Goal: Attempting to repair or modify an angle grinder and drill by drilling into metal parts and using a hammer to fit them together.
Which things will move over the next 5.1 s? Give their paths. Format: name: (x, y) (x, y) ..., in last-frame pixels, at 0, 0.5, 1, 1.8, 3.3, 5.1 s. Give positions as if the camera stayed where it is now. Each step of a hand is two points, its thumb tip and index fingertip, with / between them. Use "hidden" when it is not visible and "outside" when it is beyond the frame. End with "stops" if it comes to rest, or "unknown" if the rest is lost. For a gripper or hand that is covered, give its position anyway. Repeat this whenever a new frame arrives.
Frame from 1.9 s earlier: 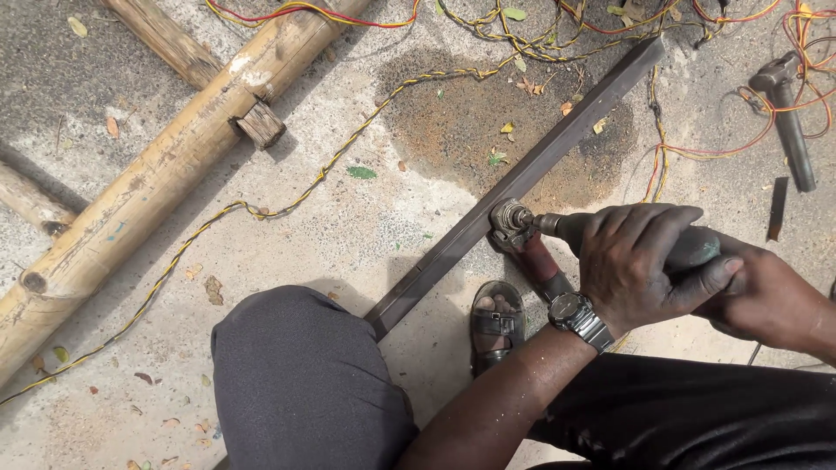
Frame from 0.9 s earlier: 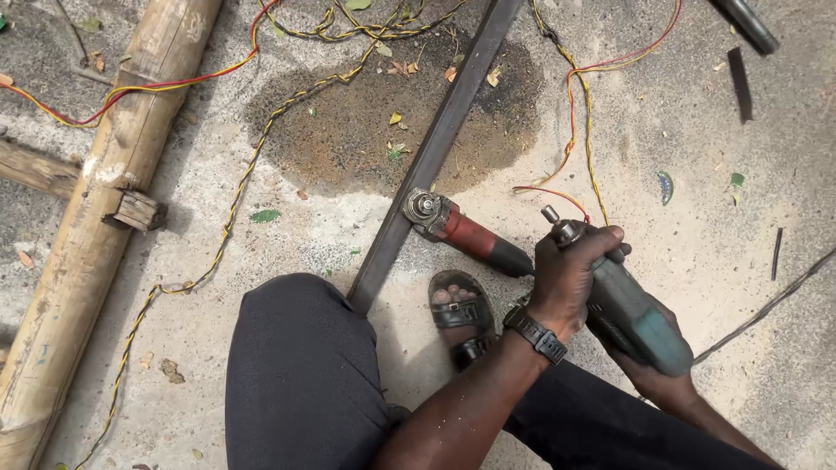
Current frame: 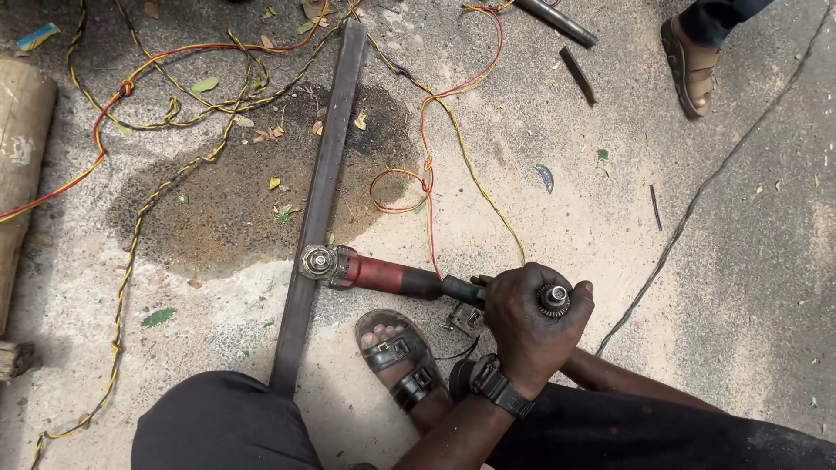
green electric drill: (546, 300) (540, 301) (547, 237) (542, 203) stops
red angle grinder: (375, 273) (375, 273) (375, 273) (375, 273) (343, 270) hidden
left hand: (588, 287)/(560, 290) (589, 289)/(560, 288) (499, 253)/(483, 236) (225, 236)/(216, 227) (305, 265)/(299, 242) unknown
right hand: (535, 302)/(525, 279) (545, 300)/(529, 275) (547, 263)/(535, 250) (405, 279)/(402, 239) (354, 298)/(354, 258) (507, 24)/outside

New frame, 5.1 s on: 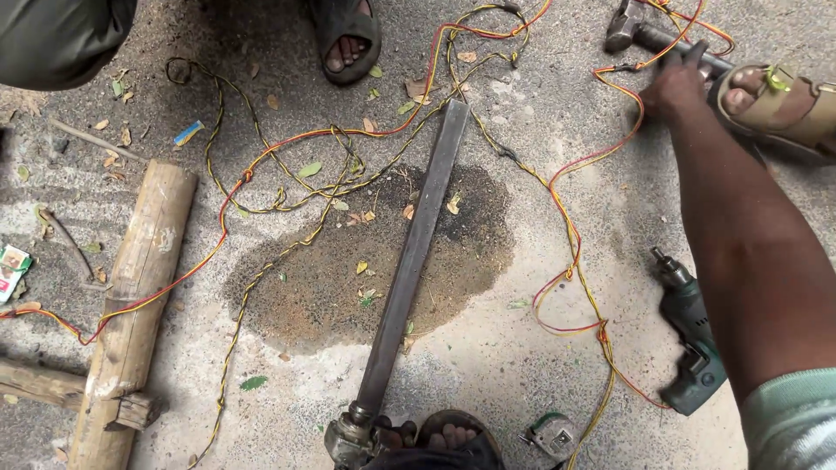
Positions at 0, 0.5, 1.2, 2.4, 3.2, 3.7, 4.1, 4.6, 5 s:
red angle grinder: hidden hidden (389, 429) outside outside outside outside outside outside
metal-handled hammer: (660, 39) (626, 67) (592, 123) (666, 414) (622, 347) (599, 352) (615, 366) (654, 383) (660, 398)
right hand: (635, 91)/(674, 38) (609, 80)/(620, 52) (546, 111)/(553, 108) (614, 399)/(622, 370) (602, 350)/(613, 342) (596, 366)/(603, 343) (606, 388)/(617, 364) (643, 405)/(658, 392) (639, 405)/(663, 382)

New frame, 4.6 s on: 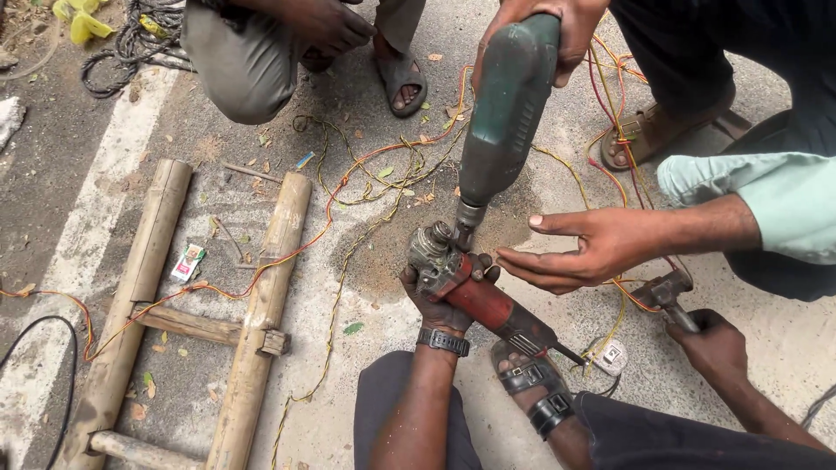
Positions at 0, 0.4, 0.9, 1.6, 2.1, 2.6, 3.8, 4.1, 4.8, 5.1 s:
red angle grinder: (478, 298) (469, 299) (469, 297) (478, 304) (482, 313) (479, 311) (484, 305) (511, 319) (523, 332) (509, 310)
metal-handled hammer: (675, 307) (674, 306) (662, 307) (568, 292) (562, 270) (554, 244) (806, 293) (641, 279) (672, 305) (797, 202)
left hand: (406, 265)/(454, 239) (399, 269)/(449, 243) (400, 263)/(448, 239) (429, 266)/(468, 252) (450, 273)/(480, 257) (447, 285)/(477, 262) (467, 302)/(482, 270) (504, 318)/(510, 285) (523, 340)/(513, 296) (510, 324)/(509, 285)
right hand: (671, 331)/(687, 323) (660, 320)/(680, 300) (625, 296)/(635, 284) (561, 308)/(569, 292) (556, 292)/(551, 261) (545, 280)/(542, 237) (652, 267)/(643, 224) (592, 272)/(587, 230) (634, 292)/(635, 259) (698, 272)/(672, 205)

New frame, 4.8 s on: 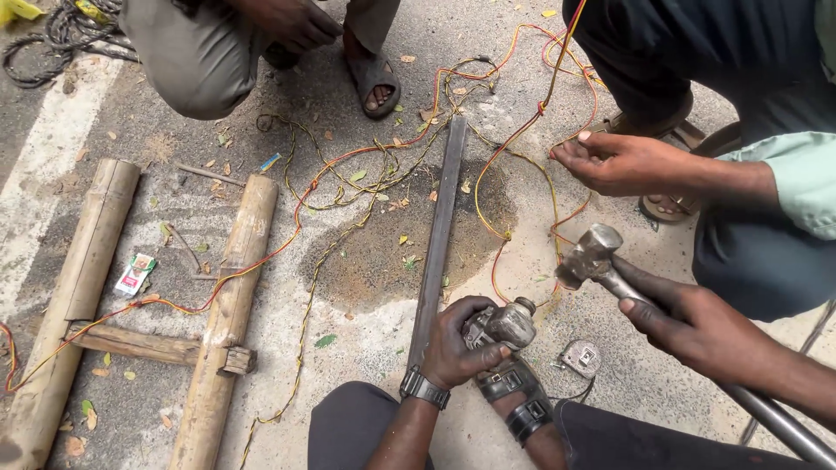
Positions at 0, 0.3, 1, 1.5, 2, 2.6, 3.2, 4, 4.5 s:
red angle grinder: (503, 337) (488, 315) (462, 315) (468, 327) (461, 332) (489, 319) (492, 339) (541, 372) (548, 374)
metal-handled hammer: (647, 307) (772, 213) (764, 336) (623, 284) (545, 282) (613, 299) (585, 305) (656, 325) (673, 330)
left hand: (503, 346)/(491, 300) (490, 330)/(487, 289) (438, 308)/(458, 271) (427, 299)/(454, 269) (398, 290)/(443, 277) (473, 307)/(481, 277) (472, 323)/(485, 297) (535, 380)/(537, 336) (549, 403)/(547, 344)
right hand: (611, 295)/(610, 261) (679, 284)/(652, 214) (624, 253)/(617, 230) (603, 299)/(594, 246) (537, 301)/(527, 262) (593, 305)/(589, 273) (581, 328)/(573, 278) (626, 324)/(615, 279) (658, 324)/(648, 272)

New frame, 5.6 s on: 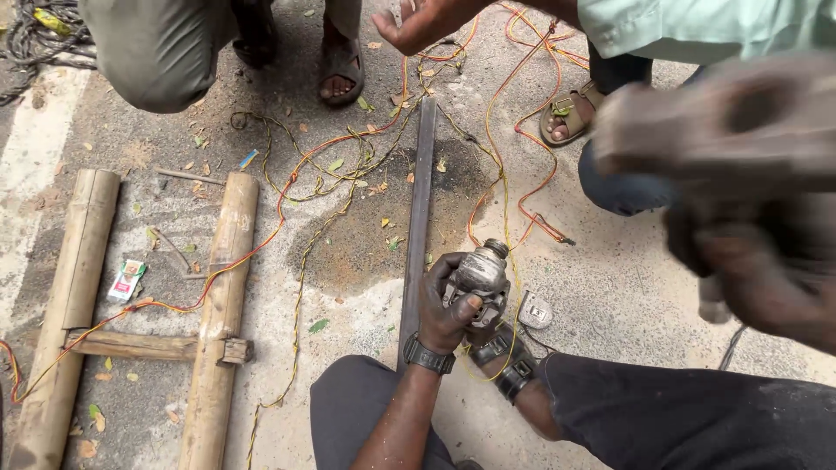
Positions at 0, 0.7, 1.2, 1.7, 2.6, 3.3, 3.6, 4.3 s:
red angle grinder: (482, 287) (445, 294) (458, 291) (453, 294) (467, 311) (440, 302) (434, 304) (433, 307)
metal-handled hammer: (731, 176) (620, 260) (595, 260) stops
left hand: (480, 300)/(479, 262) (399, 263)/(427, 240) (398, 258)/(433, 240) (398, 262)/(432, 244) (420, 270)/(452, 258) (389, 264)/(421, 250) (375, 269)/(412, 253) (380, 266)/(418, 252)
right hand: (637, 253)/(615, 214) (629, 284)/(628, 259) (474, 343)/(462, 309) (467, 342)/(466, 310) (455, 237)/(453, 240) (469, 312)/(461, 288) (467, 366)/(462, 332) (463, 374)/(449, 336)

